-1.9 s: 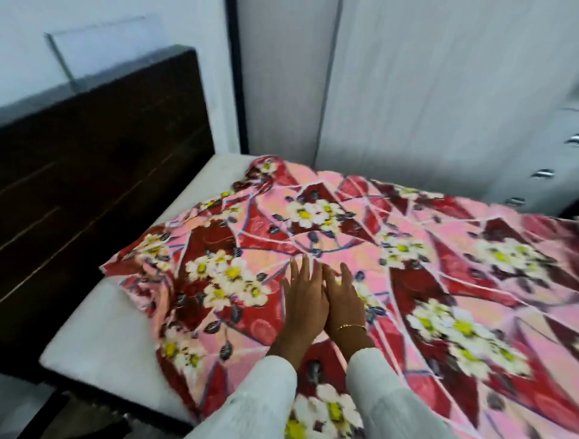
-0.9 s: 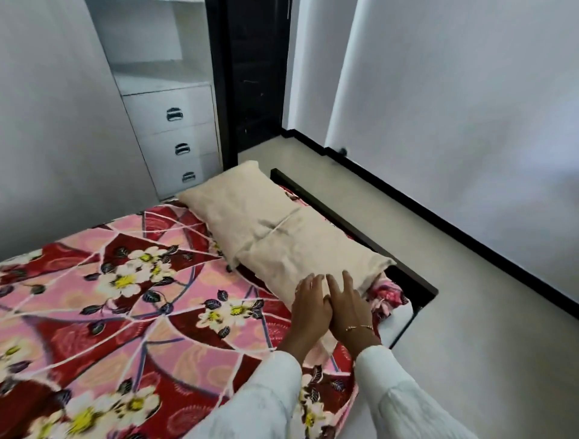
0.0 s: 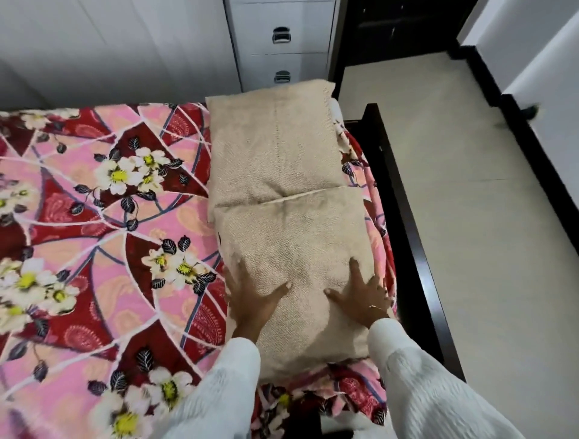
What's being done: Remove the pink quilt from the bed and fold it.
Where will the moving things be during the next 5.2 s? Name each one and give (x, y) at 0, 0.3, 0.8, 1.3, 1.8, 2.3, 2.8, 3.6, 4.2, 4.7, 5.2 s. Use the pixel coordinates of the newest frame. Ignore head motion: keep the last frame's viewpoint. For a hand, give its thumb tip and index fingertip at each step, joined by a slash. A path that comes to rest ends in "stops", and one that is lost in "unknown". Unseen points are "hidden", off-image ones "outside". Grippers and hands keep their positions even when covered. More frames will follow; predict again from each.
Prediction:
pink floral quilt: (100, 262) (100, 262) (100, 262) (100, 262) (100, 262) (100, 262) (100, 262) (100, 262) (100, 262) (100, 262) (225, 230)
beige cushion: (297, 281) (295, 281) (207, 288) (105, 316) (109, 266) stops
beige cushion with seam: (273, 145) (273, 145) (273, 145) (273, 145) (273, 145) (273, 145) (272, 150) (140, 178) (131, 169) stops
left hand: (292, 284)/(239, 258) (279, 284)/(232, 264) (152, 292)/(123, 269) (50, 341)/(30, 309) (168, 265)/(165, 241) (245, 167)/(232, 151) (249, 170)/(232, 144) (85, 200)/(83, 183) (231, 285)/(245, 275) (299, 355)/(299, 328) (191, 289)/(186, 267)
right hand: (324, 290)/(353, 260) (349, 286)/(353, 260) (257, 306)/(263, 275) (144, 329)/(154, 303) (198, 271)/(209, 253) (293, 160)/(302, 148) (303, 163)/(314, 141) (169, 188)/(173, 164) (250, 275)/(265, 258) (345, 361)/(366, 340) (170, 321)/(174, 312)

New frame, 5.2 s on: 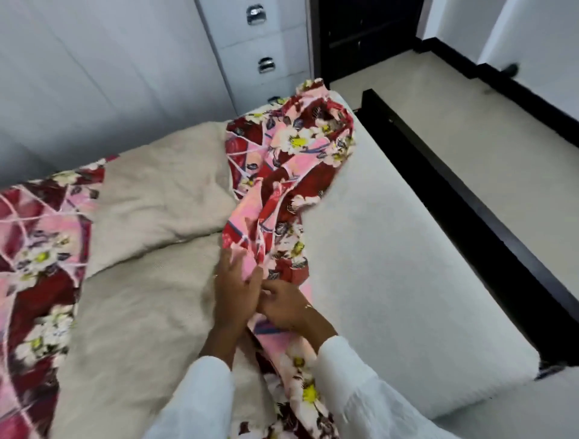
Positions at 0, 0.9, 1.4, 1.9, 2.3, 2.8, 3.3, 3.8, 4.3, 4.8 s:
pink floral quilt: (267, 226) (283, 181) (261, 176) (260, 170) (260, 177) (262, 200) (281, 255) (291, 268) (64, 342) (64, 342)
beige cushion: (145, 339) (145, 339) (145, 339) (145, 339) (145, 339) (145, 339) (145, 339) (145, 339) (145, 339) (174, 337)
left hand: (260, 265)/(247, 251) (233, 163)/(223, 145) (230, 165)/(220, 153) (234, 169)/(223, 152) (233, 168)/(223, 154) (240, 178)/(236, 177) (298, 301)/(289, 287) (270, 342)/(272, 332) (144, 314)/(102, 306) (143, 311)/(103, 313)
right hand: (249, 299)/(247, 298) (271, 155)/(302, 149) (243, 130)/(243, 130) (224, 122)/(232, 115) (238, 121)/(236, 118) (266, 190)/(262, 198) (326, 290)/(311, 302) (279, 341)/(285, 325) (179, 313)/(215, 277) (200, 309)/(214, 280)

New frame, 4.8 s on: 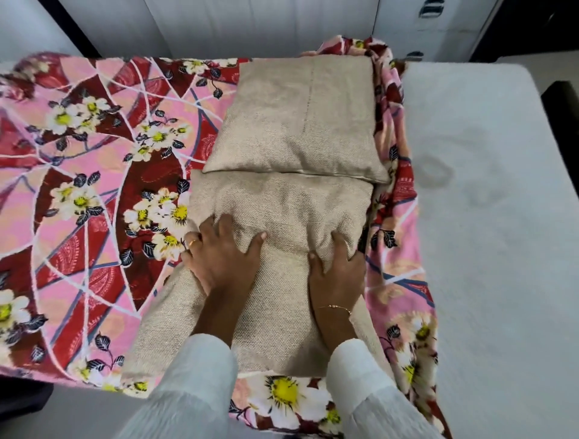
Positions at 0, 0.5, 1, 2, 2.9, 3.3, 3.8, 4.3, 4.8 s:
pink floral quilt: (136, 217) (136, 217) (136, 217) (136, 217) (136, 217) (136, 217) (136, 217) (347, 135) (281, 129)
beige cushion: (276, 272) (454, 294) (507, 342) (550, 272) stops
beige cushion with seam: (303, 118) (303, 118) (303, 118) (300, 122) (396, 47) outside outside outside (486, 111)
left hand: (262, 234)/(224, 219) (513, 281)/(454, 249) outside/(519, 292) (268, 151)/(277, 161) (413, 59)/(389, 59) outside (551, 158)/(544, 153) (421, 156)/(430, 137) (378, 128)/(369, 127)
right hand: (310, 256)/(333, 234) outside outside (335, 148)/(326, 163) (469, 67)/(458, 68) outside outside (555, 164)/(548, 157) (469, 164)/(461, 163)

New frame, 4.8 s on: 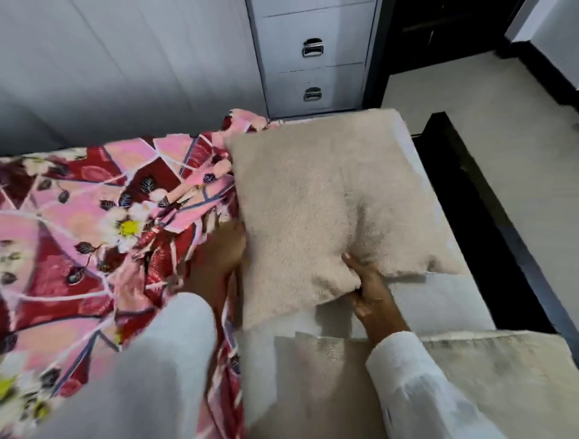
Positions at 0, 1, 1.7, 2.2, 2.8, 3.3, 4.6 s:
pink floral quilt: (109, 258) (7, 406) outside hidden hidden hidden outside
beige cushion with seam: (330, 208) (343, 175) stops
left hand: (237, 224)/(234, 217) (220, 406)/(154, 393) outside unknown
right hand: (337, 257)/(332, 253) (255, 324)/(234, 338) outside unknown

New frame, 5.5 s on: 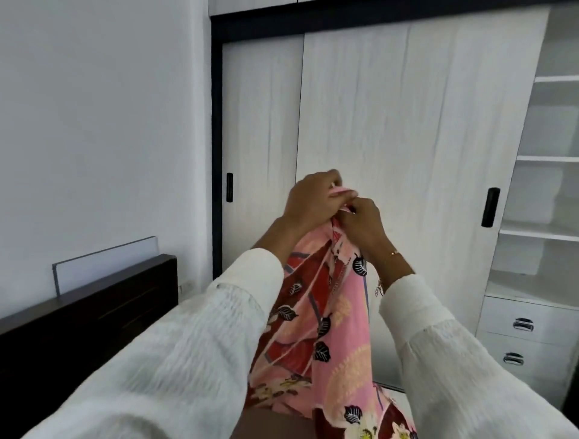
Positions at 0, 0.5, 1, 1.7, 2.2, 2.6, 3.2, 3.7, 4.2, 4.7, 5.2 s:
pink floral quilt: (317, 335) (338, 331) (335, 304) (319, 271) (291, 286) (305, 397) outside outside outside outside outside
left hand: (355, 191)/(339, 188) (287, 307)/(285, 308) (346, 110)/(357, 113) (305, 149)/(305, 142) (291, 210)/(278, 174) (319, 295)/(324, 277) (264, 304)/(257, 277) (301, 350)/(309, 350) (281, 292)/(287, 302) (263, 307)/(273, 304) (346, 416)/(354, 395)
right hand: (337, 210)/(328, 209) (434, 185)/(422, 183) (346, 203)/(338, 200) (354, 73)/(351, 61) (375, 176)/(386, 176) (328, 265)/(330, 256) (304, 352)/(308, 377) (302, 343)/(310, 349) (356, 357)/(345, 352) (374, 401)/(368, 393) (359, 412)/(350, 395)

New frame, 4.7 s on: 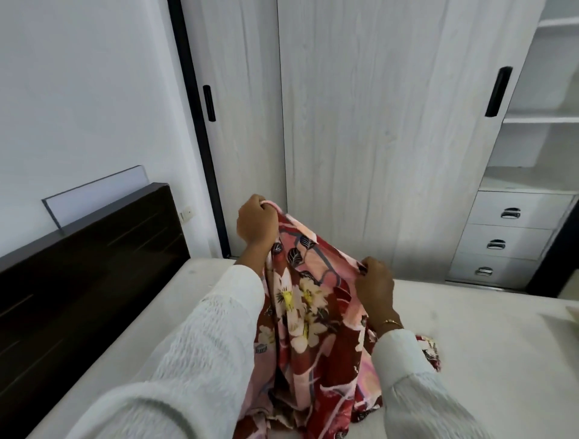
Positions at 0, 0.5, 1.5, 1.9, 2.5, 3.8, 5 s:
pink floral quilt: (312, 339) (308, 364) (309, 369) (310, 359) (316, 358) (320, 344) (324, 345)
left hand: (257, 207)/(267, 205) (342, 289)/(350, 274) (355, 297)/(357, 291) (332, 239)/(332, 238) (367, 259)/(361, 260) (302, 212)/(302, 220) (303, 246)/(297, 253)
right hand: (368, 277)/(362, 272) (354, 285)/(346, 274) (377, 304)/(368, 295) (383, 295)/(373, 291) (354, 287)/(358, 286) (425, 330)/(425, 317) (407, 297)/(405, 312)

